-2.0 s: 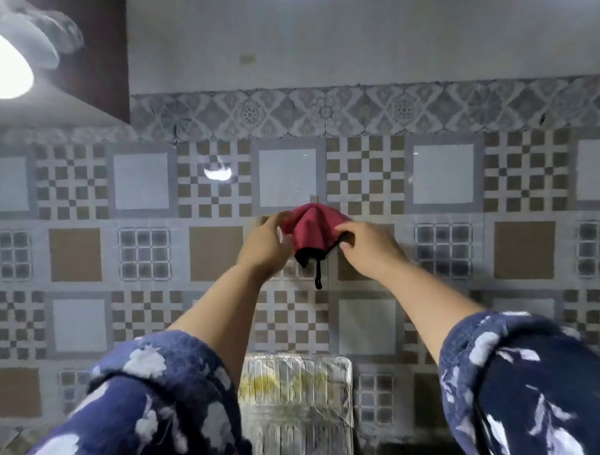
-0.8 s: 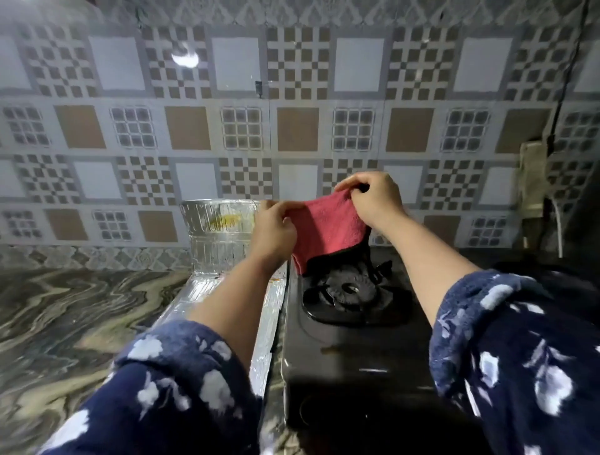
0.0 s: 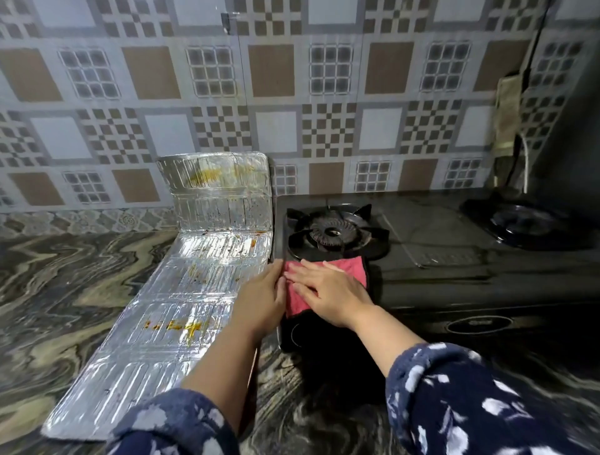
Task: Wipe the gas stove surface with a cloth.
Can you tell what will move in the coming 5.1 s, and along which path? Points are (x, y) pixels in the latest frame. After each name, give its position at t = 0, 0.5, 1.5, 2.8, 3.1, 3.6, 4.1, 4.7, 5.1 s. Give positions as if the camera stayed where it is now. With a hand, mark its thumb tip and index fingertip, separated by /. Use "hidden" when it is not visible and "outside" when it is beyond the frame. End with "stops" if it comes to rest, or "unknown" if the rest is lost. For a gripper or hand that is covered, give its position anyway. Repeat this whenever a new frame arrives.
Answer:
red cloth with black trim: (333, 272) (339, 279) (439, 277) (579, 268) outside outside outside (496, 254) (459, 240)
left hand: (284, 276)/(282, 258) (284, 282)/(284, 261) (394, 272)/(384, 267) (513, 267)/(499, 260) (530, 273)/(501, 261) (531, 275)/(508, 254) (530, 273)/(505, 259) (446, 248)/(443, 244) (436, 237)/(435, 236)
right hand: (293, 284)/(283, 269) (296, 284)/(291, 262) (392, 276)/(384, 256) (526, 263)/(523, 245) (564, 263)/(567, 247) (597, 246)/outside (575, 264)/(575, 246) (471, 261)/(473, 239) (446, 239)/(459, 224)

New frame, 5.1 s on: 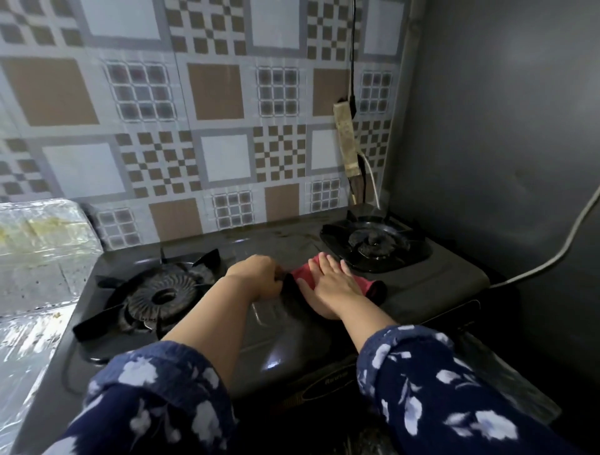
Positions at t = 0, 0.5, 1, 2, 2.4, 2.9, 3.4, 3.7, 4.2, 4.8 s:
red cloth with black trim: (314, 275) (288, 235) (283, 225) (289, 222) (316, 214) (344, 207) (321, 217) (274, 222) (269, 252) (286, 285)
left hand: (282, 281)/(286, 277) (268, 235)/(267, 228) (260, 242)/(261, 232) (278, 233)/(274, 209) (298, 223)/(294, 201) (309, 222)/(306, 203) (289, 225)/(283, 205) (262, 238)/(254, 222) (235, 265)/(237, 259) (226, 282)/(222, 264)
right hand: (299, 278)/(313, 255) (278, 237)/(294, 223) (277, 225)/(287, 214) (288, 229)/(280, 215) (314, 221)/(306, 209) (339, 209)/(338, 204) (306, 210)/(313, 206) (268, 226)/(273, 216) (250, 270)/(248, 251) (248, 300)/(257, 274)

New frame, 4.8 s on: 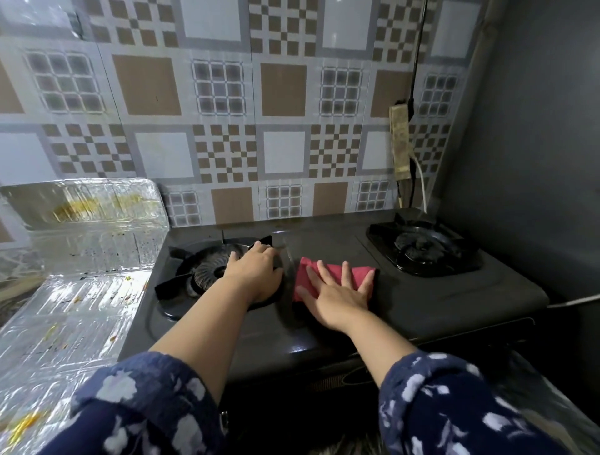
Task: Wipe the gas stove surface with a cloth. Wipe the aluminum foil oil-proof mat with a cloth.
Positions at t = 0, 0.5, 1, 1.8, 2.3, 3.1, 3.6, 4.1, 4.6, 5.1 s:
red cloth with black trim: (335, 276) (306, 243) (273, 219) (230, 226) (174, 235) (268, 226) (300, 272) (289, 321) outside outside
left hand: (280, 266)/(276, 249) (283, 251)/(270, 226) (262, 229)/(252, 223) (210, 242)/(184, 235) (198, 242)/(173, 233) (245, 246)/(226, 242) (260, 293)/(248, 275) (245, 366)/(229, 323) outside outside
right hand: (299, 285)/(307, 263) (282, 255)/(290, 233) (260, 223)/(260, 213) (227, 236)/(221, 222) (169, 242)/(159, 232) (265, 235)/(261, 224) (290, 286)/(291, 262) (285, 333)/(284, 303) outside outside

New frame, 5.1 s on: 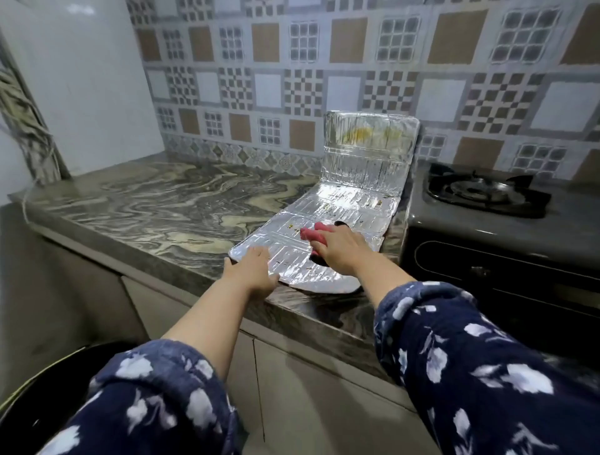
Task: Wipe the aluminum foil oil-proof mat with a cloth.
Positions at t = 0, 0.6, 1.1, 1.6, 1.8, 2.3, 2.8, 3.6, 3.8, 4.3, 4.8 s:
red cloth with black trim: (317, 235) (260, 251) (273, 232) (292, 215) (286, 221) (276, 248) (314, 223) (323, 260) (337, 246) (343, 238) (330, 255)
aluminum foil oil-proof mat: (337, 211) (337, 211) (337, 211) (337, 211) (337, 211) (337, 211) (337, 211) (337, 211) (337, 211) (334, 218) (331, 239)
left hand: (278, 272)/(269, 244) (239, 254)/(240, 238) (238, 254)/(240, 237) (239, 252)/(240, 238) (239, 253)/(240, 238) (238, 254)/(241, 242) (238, 253)/(241, 241) (235, 258)/(238, 241) (234, 259)/(238, 242) (240, 254)/(238, 238) (279, 238)/(273, 223)
right hand: (310, 238)/(299, 229) (247, 259)/(246, 246) (262, 237)/(264, 227) (281, 218)/(283, 209) (274, 226)/(275, 217) (268, 256)/(264, 244) (303, 226)/(306, 219) (307, 265)/(311, 250) (322, 251)/(328, 239) (327, 241)/(334, 232) (311, 259)/(322, 244)

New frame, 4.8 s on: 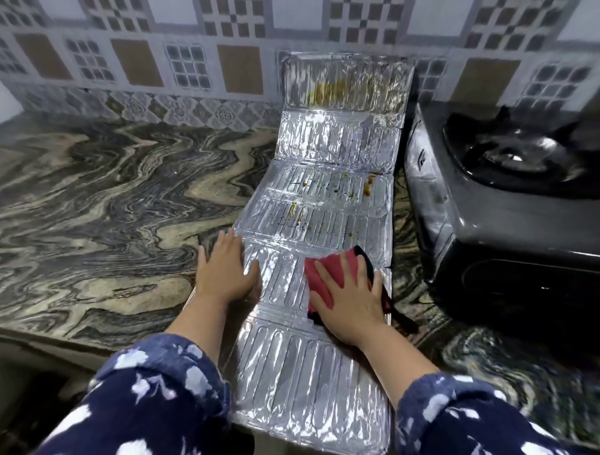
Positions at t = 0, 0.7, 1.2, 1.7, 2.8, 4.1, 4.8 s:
red cloth with black trim: (336, 274) (312, 264) (349, 203) (333, 240) (255, 255) (259, 222) (297, 202)
aluminum foil oil-proof mat: (319, 230) (317, 227) (311, 228) (297, 240) (284, 264) (297, 243) (278, 239)
left hand: (256, 258)/(240, 232) (258, 258)/(241, 231) (259, 257)/(242, 228) (250, 277)/(233, 246) (216, 303)/(203, 267) (234, 224)/(224, 206) (245, 231)/(223, 208)
right hand: (312, 289)/(319, 257) (294, 285)/(287, 253) (328, 208)/(337, 191) (307, 251)/(314, 226) (234, 269)/(226, 247) (239, 236)/(231, 213) (277, 202)/(291, 183)

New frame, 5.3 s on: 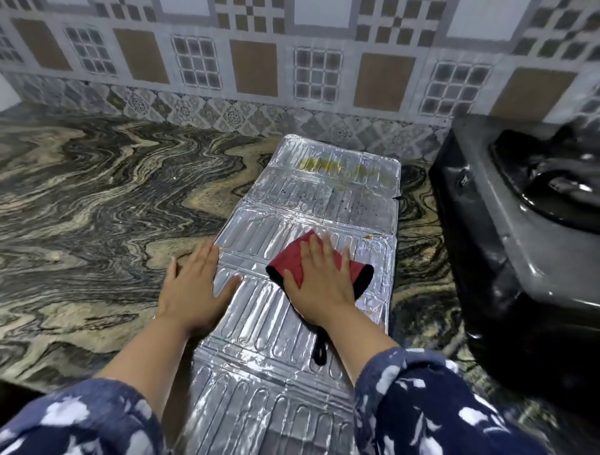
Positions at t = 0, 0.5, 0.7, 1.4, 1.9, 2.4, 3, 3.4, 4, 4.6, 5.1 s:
red cloth with black trim: (313, 263) (312, 278) (329, 262) (357, 223) (323, 313) (345, 301) (338, 300) (335, 261) (357, 199) (347, 184) (306, 210)
aluminum foil oil-proof mat: (277, 291) (280, 315) (292, 299) (297, 291) (262, 323) (280, 333) (277, 338) (282, 322) (307, 262) (303, 258) (285, 275)
left hand: (236, 275)/(214, 239) (268, 252)/(256, 226) (269, 253)/(258, 227) (268, 256)/(258, 229) (262, 260)/(250, 232) (275, 281)/(264, 251) (273, 286)/(264, 254) (272, 284)/(265, 252) (283, 218)/(263, 200) (283, 217)/(262, 198) (268, 217)/(248, 197)
right hand: (285, 268)/(306, 235) (287, 293)/(283, 259) (307, 270)/(305, 240) (332, 226)/(340, 206) (290, 335)/(288, 296) (316, 326)/(314, 286) (309, 327)/(306, 288) (308, 277)/(306, 248) (331, 203)/(340, 184) (325, 185)/(327, 172) (283, 222)/(276, 205)

